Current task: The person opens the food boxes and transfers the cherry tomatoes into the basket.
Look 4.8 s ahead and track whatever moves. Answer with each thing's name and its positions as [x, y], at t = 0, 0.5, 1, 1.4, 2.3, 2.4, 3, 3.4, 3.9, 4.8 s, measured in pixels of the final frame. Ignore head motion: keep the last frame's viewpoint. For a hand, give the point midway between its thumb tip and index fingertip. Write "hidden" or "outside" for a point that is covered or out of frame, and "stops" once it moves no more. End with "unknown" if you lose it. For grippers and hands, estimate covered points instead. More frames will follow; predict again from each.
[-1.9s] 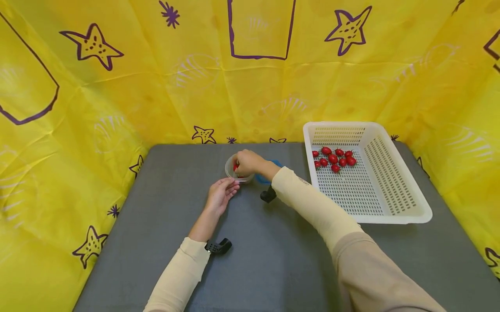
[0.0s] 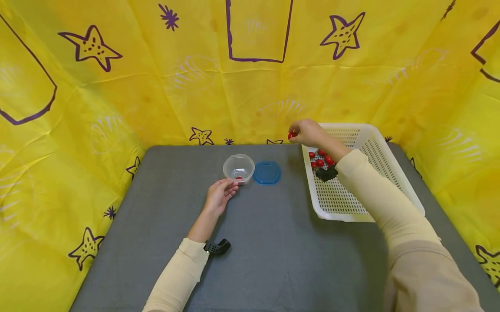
red cherry tomato: [291, 136] [310, 140] [318, 159] [319, 167] [320, 171] stops
right hand: [288, 137] [307, 142] [317, 159] [318, 170] [321, 164] [320, 159] [301, 140] [284, 139] [263, 147] [235, 167]

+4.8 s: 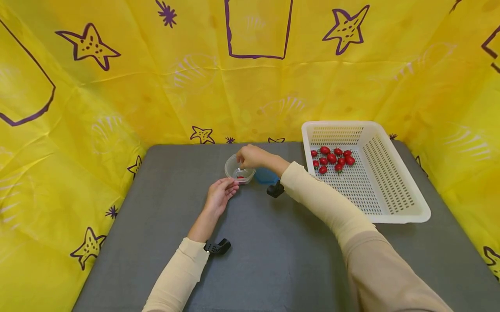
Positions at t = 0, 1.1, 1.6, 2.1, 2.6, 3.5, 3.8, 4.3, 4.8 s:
red cherry tomato: [241, 179] hidden [237, 171] [242, 162] [259, 144] [297, 130] [317, 131] [343, 150] [350, 169]
right hand: [236, 166] [233, 178] [234, 175] [237, 164] [256, 144] [295, 129] [315, 131] [342, 149] [348, 168]

